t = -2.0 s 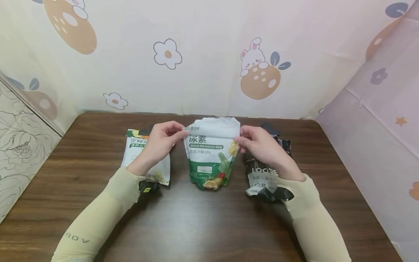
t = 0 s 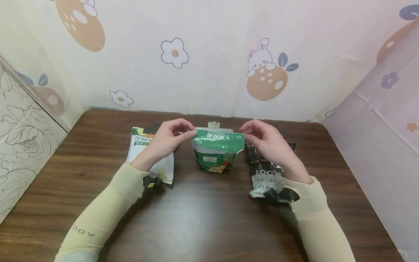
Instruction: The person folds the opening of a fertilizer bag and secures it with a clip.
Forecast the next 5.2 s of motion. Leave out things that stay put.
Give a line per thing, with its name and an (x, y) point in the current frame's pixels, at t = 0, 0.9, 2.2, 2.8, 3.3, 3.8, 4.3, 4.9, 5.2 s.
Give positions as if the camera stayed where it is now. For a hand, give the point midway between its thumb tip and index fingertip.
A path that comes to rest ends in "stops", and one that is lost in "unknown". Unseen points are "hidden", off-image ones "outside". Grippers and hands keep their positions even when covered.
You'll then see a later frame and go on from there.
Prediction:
right hand: (250, 134) (212, 134) (227, 139) (239, 141) (245, 141) (245, 136) (241, 127) (229, 124) (223, 123)

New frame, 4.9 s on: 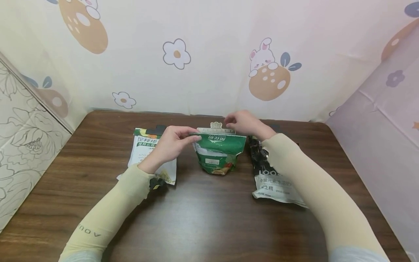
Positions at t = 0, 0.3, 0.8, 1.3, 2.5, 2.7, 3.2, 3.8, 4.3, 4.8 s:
white crown-shaped bag clip: (216, 130) (216, 130) (218, 129) (218, 129) (214, 130) (216, 129) (226, 127) hidden hidden hidden
right hand: (232, 125) (225, 124) (224, 125) (225, 130) (222, 130) (224, 129) (234, 122) (230, 119) (227, 124) (224, 131)

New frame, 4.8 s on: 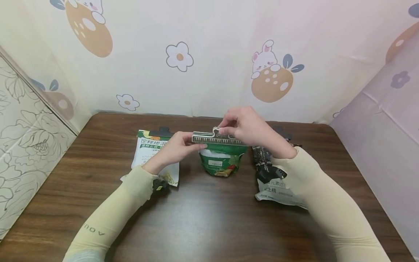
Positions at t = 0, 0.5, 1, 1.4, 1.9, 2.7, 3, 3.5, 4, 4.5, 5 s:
right hand: (226, 132) (225, 134) (225, 132) (236, 137) (242, 144) (245, 148) stops

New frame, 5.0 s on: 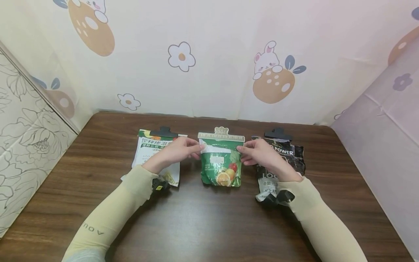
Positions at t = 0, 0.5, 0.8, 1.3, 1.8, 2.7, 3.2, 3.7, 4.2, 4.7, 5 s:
white crown-shaped bag clip: (221, 135) (218, 138) (219, 140) (217, 142) (233, 143) stops
black Bud Power fertilizer bag: (270, 174) (270, 174) (270, 174) (270, 174) (270, 174) (270, 174) (270, 174) (270, 174) (270, 174) (270, 174) (282, 171)
left hand: (210, 147) (210, 148) (210, 151) (210, 151) (209, 151) (214, 148) (229, 142) (245, 132) (259, 129) (266, 132) (265, 135)
right hand: (244, 150) (244, 150) (243, 153) (242, 154) (247, 149) (276, 134) (301, 137) (312, 137) (311, 141) (311, 144) (310, 150)

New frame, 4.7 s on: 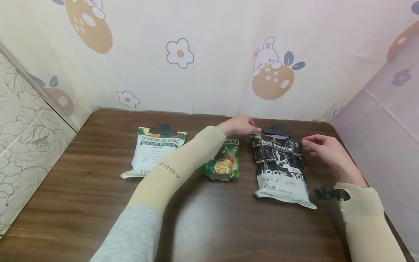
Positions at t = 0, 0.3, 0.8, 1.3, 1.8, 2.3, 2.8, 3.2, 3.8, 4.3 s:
black Bud Power fertilizer bag: (280, 167) (280, 167) (282, 168) (282, 166) (283, 160) (284, 153) (286, 147) (288, 144) (288, 144) (284, 146)
left hand: (265, 129) (264, 132) (262, 135) (264, 132) (265, 127) (269, 118) (273, 112) (277, 110) (275, 114) (292, 116)
right hand: (310, 141) (309, 146) (305, 163) (308, 160) (311, 154) (318, 146) (322, 142) (323, 141) (320, 143) (318, 143)

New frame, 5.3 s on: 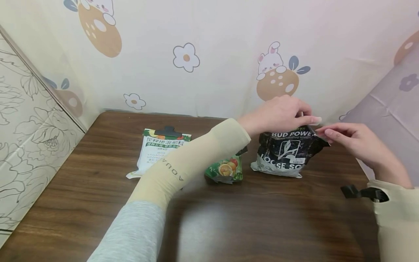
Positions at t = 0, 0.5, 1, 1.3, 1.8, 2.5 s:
left hand: (319, 125) (314, 125) (311, 125) (309, 124) (310, 127) (310, 128)
right hand: (331, 133) (316, 132) (312, 133) (310, 129) (311, 131) (317, 142)

